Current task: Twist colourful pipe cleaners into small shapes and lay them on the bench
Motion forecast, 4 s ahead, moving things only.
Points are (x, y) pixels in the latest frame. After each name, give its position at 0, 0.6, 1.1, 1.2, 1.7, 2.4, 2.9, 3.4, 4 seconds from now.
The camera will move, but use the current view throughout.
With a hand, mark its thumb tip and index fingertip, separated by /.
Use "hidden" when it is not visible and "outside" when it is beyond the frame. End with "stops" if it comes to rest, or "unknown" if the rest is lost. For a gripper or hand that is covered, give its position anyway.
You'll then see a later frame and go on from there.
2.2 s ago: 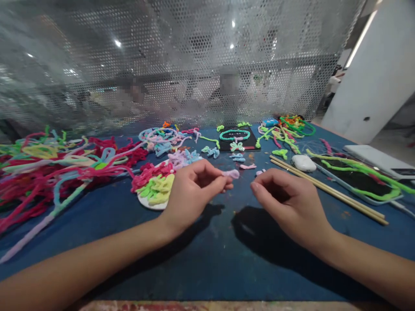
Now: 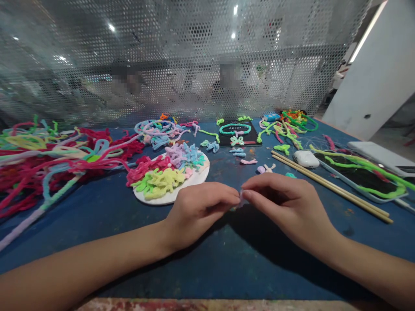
lilac pipe cleaner twist: (242, 198) (237, 184) (239, 189) (239, 190) (240, 189) (241, 193) (241, 191) (242, 194) (241, 196)
thin clear thread: hidden hidden hidden hidden (243, 201) (242, 197) (247, 198) (244, 187) (242, 186)
left hand: (234, 204)/(243, 207) (236, 190)/(227, 192) (235, 196)/(231, 198) (235, 196)/(231, 199) (232, 197)/(231, 199) (234, 200)/(234, 203) (235, 199)/(234, 203) (236, 203)/(237, 208) (232, 207)/(242, 216)
right hand: (245, 194)/(242, 196) (247, 203)/(254, 218) (244, 207)/(251, 219) (245, 207)/(252, 219) (245, 204)/(250, 216) (245, 206)/(249, 218) (252, 201)/(253, 213) (253, 204)/(254, 218) (241, 202)/(240, 207)

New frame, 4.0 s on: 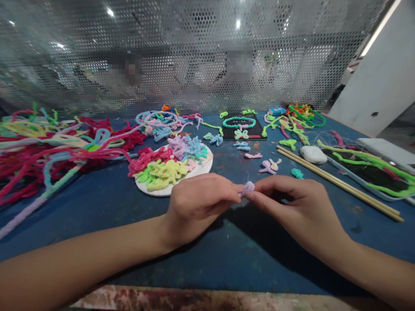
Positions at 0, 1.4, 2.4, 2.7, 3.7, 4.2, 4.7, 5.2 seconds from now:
lilac pipe cleaner twist: (248, 188) (247, 188) (238, 199) (239, 199) (253, 166) (268, 166) (264, 164) (264, 164)
thin clear thread: (248, 179) (247, 178) (244, 191) (244, 190) (259, 193) (274, 264) (227, 192) (222, 194)
left hand: (237, 199)/(249, 209) (237, 203)/(246, 207) (237, 174)/(239, 183) (243, 182)/(240, 190) (265, 232)/(253, 236) (267, 266)/(258, 274) (225, 198)/(225, 201) (186, 139)/(183, 146)
right hand: (247, 195)/(246, 200) (246, 196)/(246, 198) (245, 196)/(248, 209) (245, 196)/(247, 210) (262, 164)/(262, 171) (289, 131)/(294, 138) (221, 190)/(230, 204) (223, 198)/(227, 203)

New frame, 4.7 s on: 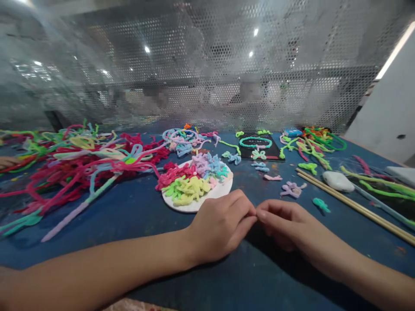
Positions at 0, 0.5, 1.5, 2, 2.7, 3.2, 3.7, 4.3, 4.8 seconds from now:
lilac pipe cleaner twist: hidden hidden (260, 196) (261, 197) (254, 187) (258, 191) (264, 200) (264, 208) (263, 204)
left hand: (255, 218)/(253, 222) (213, 156)/(209, 162) (260, 195)/(250, 192) (259, 199)/(249, 196) (253, 189)/(242, 187) (256, 194)/(246, 192) (259, 205)/(254, 205) (254, 220)/(262, 229) (247, 219)/(252, 219)
right hand: (253, 210)/(259, 225) (252, 218)/(256, 223) (274, 200)/(274, 206) (274, 206)/(275, 213) (274, 199)/(272, 203) (274, 204)/(286, 224) (270, 204)/(279, 221) (264, 209)/(259, 210) (269, 204)/(255, 194)

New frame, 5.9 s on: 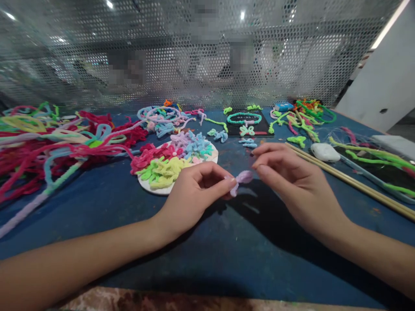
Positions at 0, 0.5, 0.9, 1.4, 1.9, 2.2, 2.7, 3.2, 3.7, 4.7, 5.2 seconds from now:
lilac pipe cleaner twist: (243, 178) (238, 174) (242, 178) (246, 182) (236, 172) (241, 177) (245, 183) (246, 184) (246, 192) (243, 185) (246, 190)
left hand: (242, 182)/(236, 186) (235, 180)/(232, 184) (234, 188)/(234, 192) (232, 199)/(240, 202) (229, 183)/(229, 185) (232, 193)/(235, 196) (232, 202)/(239, 202) (235, 209)/(235, 204) (236, 216)/(231, 215) (230, 202)/(236, 205) (235, 215)/(232, 211)
right hand: (256, 169)/(254, 172) (257, 176)/(259, 186) (246, 185)/(253, 203) (243, 192)/(248, 204) (250, 184)/(251, 176) (251, 185)/(271, 190) (249, 185)/(271, 191) (248, 191)/(264, 196) (257, 200)/(265, 208) (247, 191)/(261, 194) (245, 197)/(262, 203)

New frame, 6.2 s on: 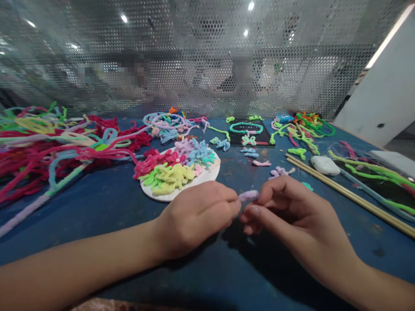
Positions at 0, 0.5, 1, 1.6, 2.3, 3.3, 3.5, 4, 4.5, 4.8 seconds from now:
lilac pipe cleaner twist: (248, 196) (241, 185) (243, 188) (245, 193) (246, 196) (246, 196) (246, 196) (247, 198) (243, 193) (243, 192)
left hand: (235, 216)/(238, 216) (235, 191)/(233, 196) (238, 195)/(235, 198) (237, 204)/(239, 208) (239, 208)/(240, 216) (240, 205)/(241, 211) (241, 206)/(242, 212) (240, 209)/(240, 217) (234, 206)/(236, 214) (234, 205)/(234, 211)
right hand: (249, 209)/(260, 212) (256, 193)/(248, 189) (265, 186)/(258, 188) (261, 194)/(261, 200) (262, 196)/(263, 204) (261, 196)/(259, 200) (262, 195)/(259, 201) (260, 197)/(258, 204) (253, 207)/(257, 189) (260, 195)/(260, 202)

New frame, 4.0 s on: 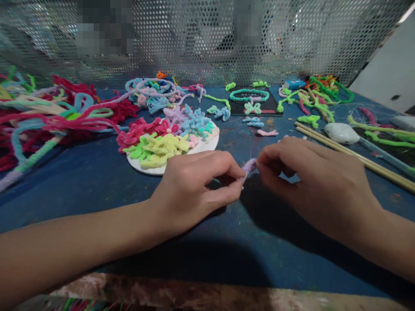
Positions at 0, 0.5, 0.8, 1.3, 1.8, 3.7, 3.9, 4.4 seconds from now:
lilac pipe cleaner twist: (249, 167) (245, 161) (244, 159) (247, 160) (238, 139) (287, 182) (317, 212) (302, 211)
left hand: (241, 180)/(241, 187) (233, 176)/(235, 184) (233, 175)/(233, 181) (235, 181)/(235, 183) (236, 148)/(226, 150) (291, 189)/(268, 185) (322, 221)/(287, 207) (295, 212)/(276, 205)
right hand: (266, 165)/(262, 173) (257, 176)/(264, 153) (266, 162)/(266, 170) (267, 154)/(261, 154) (263, 147)/(258, 150) unknown

